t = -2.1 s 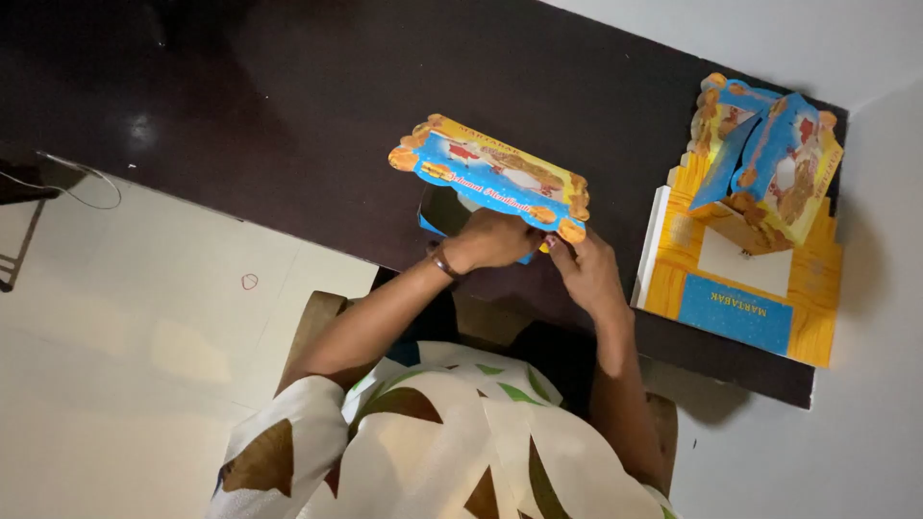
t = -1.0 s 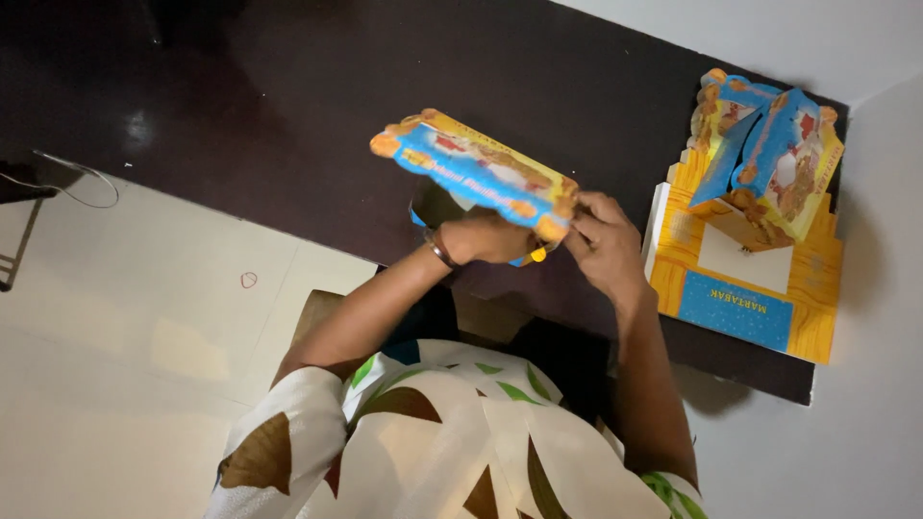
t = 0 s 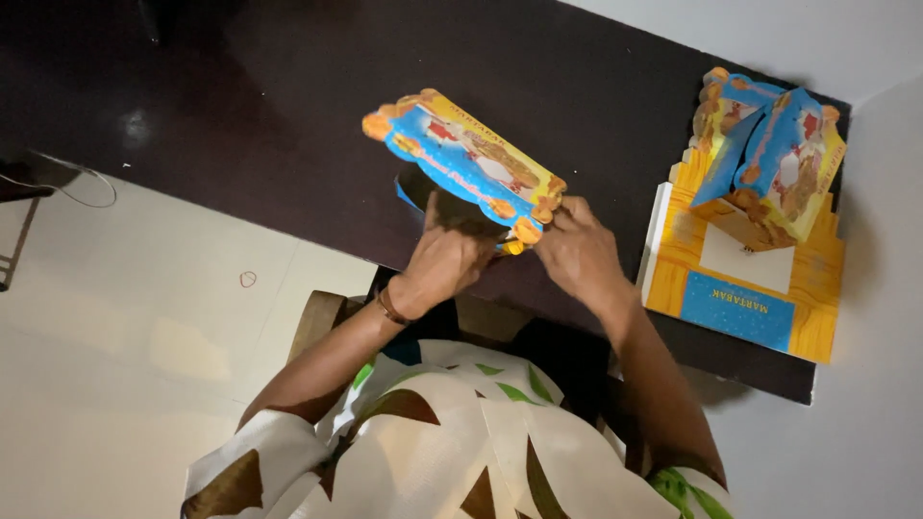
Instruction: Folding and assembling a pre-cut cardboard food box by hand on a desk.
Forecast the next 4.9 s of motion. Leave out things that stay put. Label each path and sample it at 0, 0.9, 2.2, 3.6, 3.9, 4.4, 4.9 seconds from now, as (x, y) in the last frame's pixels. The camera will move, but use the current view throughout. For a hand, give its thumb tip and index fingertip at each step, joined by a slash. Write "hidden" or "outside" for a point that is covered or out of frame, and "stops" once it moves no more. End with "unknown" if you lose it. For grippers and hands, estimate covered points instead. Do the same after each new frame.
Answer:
blue and yellow cardboard martabak box: (466, 172) (482, 155) (495, 160) (512, 171) (517, 169) stops
left hand: (475, 267)/(482, 256) (501, 240)/(496, 231) (516, 243)/(511, 241) (495, 260)/(489, 259) (485, 257)/(484, 255) (479, 238)/(478, 237) (475, 225)/(481, 207)
right hand: (531, 238)/(542, 244) (518, 228)/(516, 230) (525, 229)/(525, 230) (549, 251)/(540, 257) (555, 251)/(540, 258) (549, 249)/(555, 261) (555, 258)/(554, 264)

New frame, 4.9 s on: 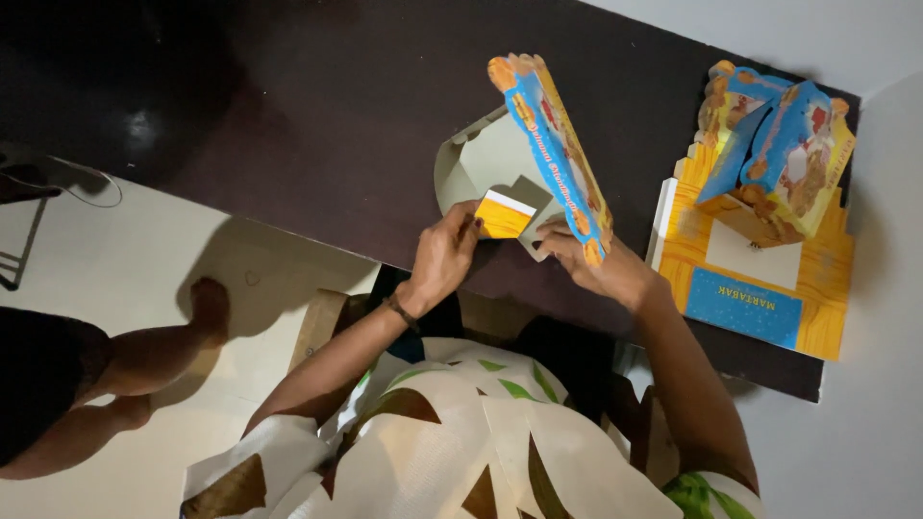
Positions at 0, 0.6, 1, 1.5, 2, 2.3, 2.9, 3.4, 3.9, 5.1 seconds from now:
left hand: (476, 223)/(482, 204) (504, 229)/(487, 231) (498, 240)/(486, 231) (525, 223)/(506, 227) (513, 219)/(513, 209) (523, 217)/(518, 206) (530, 215)/(517, 219) (533, 226)/(521, 222) (509, 249)/(497, 248) (518, 242)/(496, 238)
right hand: (557, 255)/(555, 262) (556, 253)/(547, 254) (545, 251)/(551, 253) (555, 253)/(565, 257) (545, 244)/(552, 243) (547, 239)/(555, 240) (539, 239)/(551, 239) (535, 233)/(548, 239) (538, 234)/(547, 236) (532, 244)/(546, 246)

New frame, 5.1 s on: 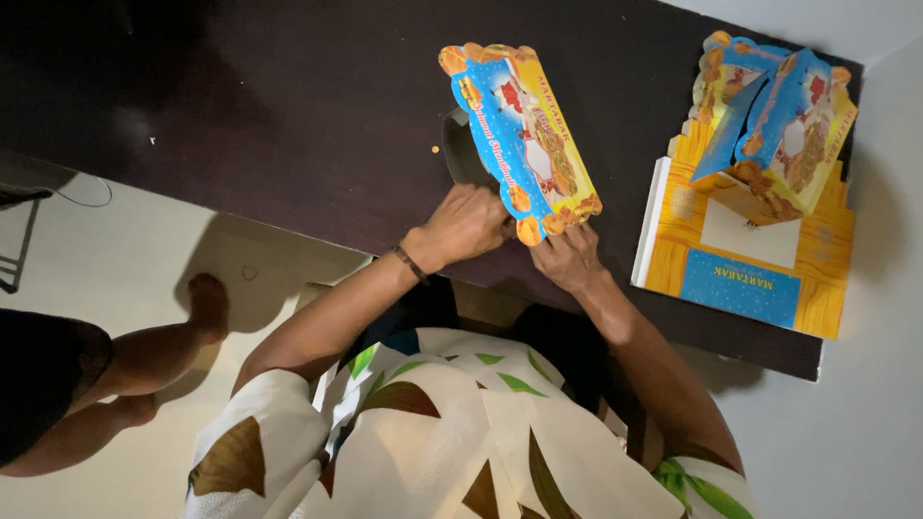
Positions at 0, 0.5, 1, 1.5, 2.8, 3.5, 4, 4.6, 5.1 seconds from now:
blue and yellow cardboard martabak box: (518, 144) (518, 145) (533, 141) (500, 164) (503, 171) (504, 165) (493, 169) stops
left hand: (511, 231)/(489, 228) (515, 224)/(491, 226) (521, 227)/(506, 223) (519, 249)/(503, 250) (525, 237)/(506, 239) (538, 226)/(524, 221) (537, 230)/(526, 221) (539, 223)/(528, 214) (534, 223)/(527, 212)
right hand: (525, 233)/(540, 235) (548, 240)/(550, 239) (580, 214)/(587, 184) (543, 247)/(543, 242) (556, 242)/(557, 247) (543, 238)/(556, 237) (546, 236)/(552, 235) (548, 233)/(553, 228) (548, 231)/(551, 222)

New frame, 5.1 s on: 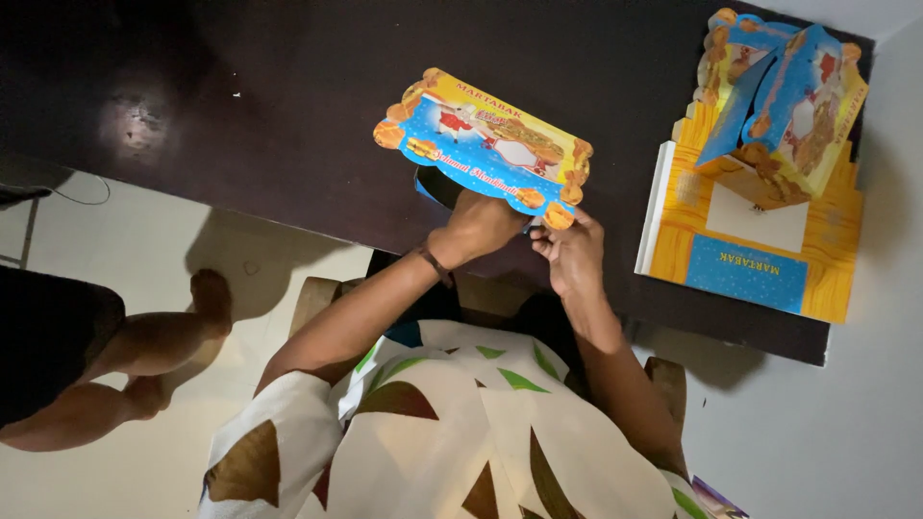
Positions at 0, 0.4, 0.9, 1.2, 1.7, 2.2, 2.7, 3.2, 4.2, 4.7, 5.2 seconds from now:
blue and yellow cardboard martabak box: (483, 153) (472, 154) (475, 156) (477, 156) (478, 157) (476, 148) (474, 144) (484, 127) (509, 107) (520, 122) (530, 120)
left hand: (529, 211)/(522, 201) (526, 214)/(518, 208) (529, 234)/(524, 236) (535, 230)/(525, 226) (533, 233)/(520, 231) (531, 222)/(511, 226) (529, 222)/(514, 220) (515, 228)/(506, 226) (527, 184)/(521, 187) (490, 110)/(493, 99) (446, 84)/(456, 75)
right hand: (544, 219)/(548, 210) (542, 219)/(546, 211) (541, 223)/(541, 218) (539, 220)/(542, 215) (539, 217)/(544, 215) (535, 221)/(533, 215) (555, 219)/(549, 203) (573, 181)/(596, 169) (582, 159)/(588, 143) (586, 159)/(590, 153) (618, 144)/(616, 151)

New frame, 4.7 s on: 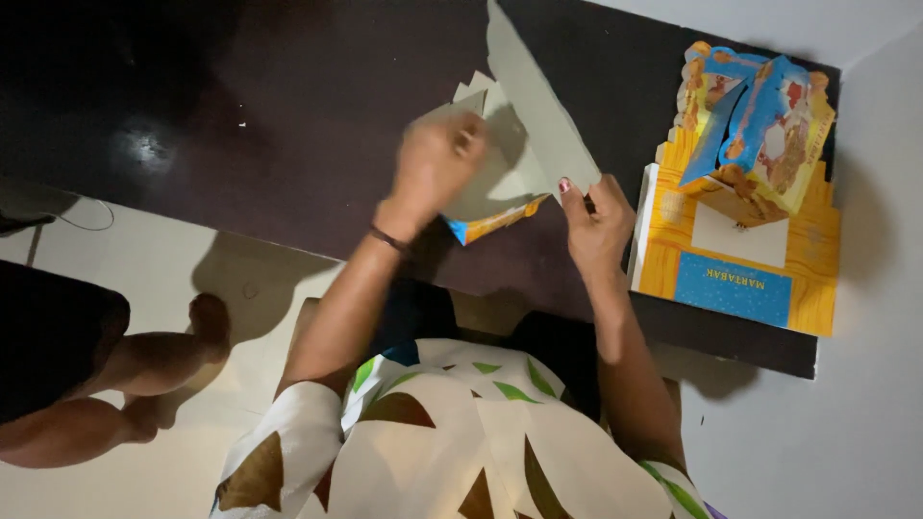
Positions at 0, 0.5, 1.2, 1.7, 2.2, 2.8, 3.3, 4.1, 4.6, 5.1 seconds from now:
blue and yellow cardboard martabak box: (508, 148) (518, 147) (534, 178) (535, 188) (533, 168) (521, 132) (525, 118) (550, 125) (567, 139) (574, 138)
left hand: (479, 138)/(482, 128) (438, 114)/(448, 106) (454, 171)/(464, 147) (452, 169)/(460, 164) (452, 192)/(453, 180) (449, 207)/(460, 186) (463, 212)/(477, 186) (502, 208)/(469, 188) (488, 202)/(478, 196) (493, 209)/(488, 187)
right hand: (571, 183)/(574, 177) (602, 168)/(601, 175) (614, 153)/(617, 158) (617, 163)/(635, 131) (618, 181)/(644, 152) (482, 201)/(486, 203) (511, 182)/(504, 172) (506, 181)/(508, 166) (498, 189)/(504, 169) (510, 196)/(515, 172)

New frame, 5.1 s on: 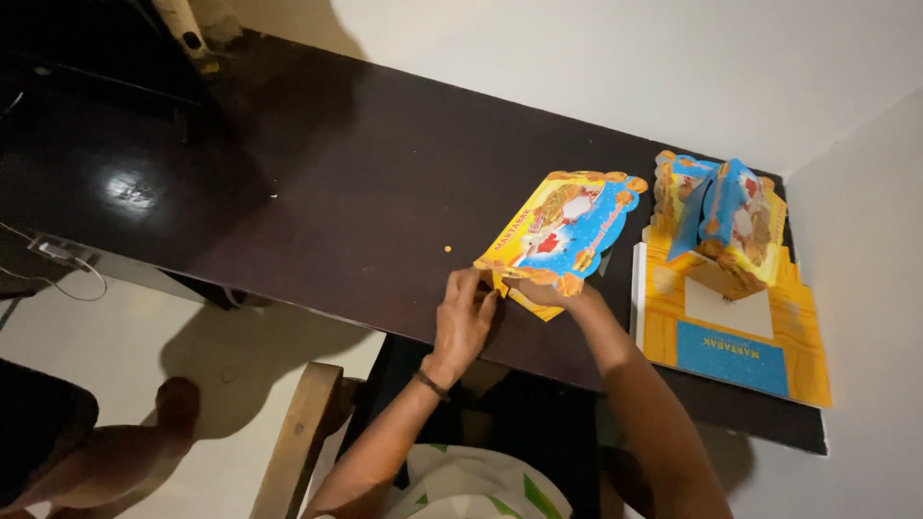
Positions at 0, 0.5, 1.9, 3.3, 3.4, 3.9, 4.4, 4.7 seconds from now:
blue and yellow cardboard martabak box: (560, 238) (541, 232) (527, 227) (582, 228) (581, 228) (583, 229) (588, 229) (579, 231)
left hand: (493, 294)/(488, 275) (485, 282)/(481, 278) (488, 290)/(484, 285) (517, 288)/(529, 278) (519, 286)/(530, 277) (523, 288)/(518, 290) (512, 304)/(519, 295) (517, 287)/(511, 295)
right hand: (504, 287)/(508, 267) (518, 294)/(520, 296) (530, 311)/(532, 317) (547, 306)/(532, 287) (546, 305)/(534, 298) (537, 302)/(539, 307) (541, 290)/(541, 294) (530, 289)/(526, 289)

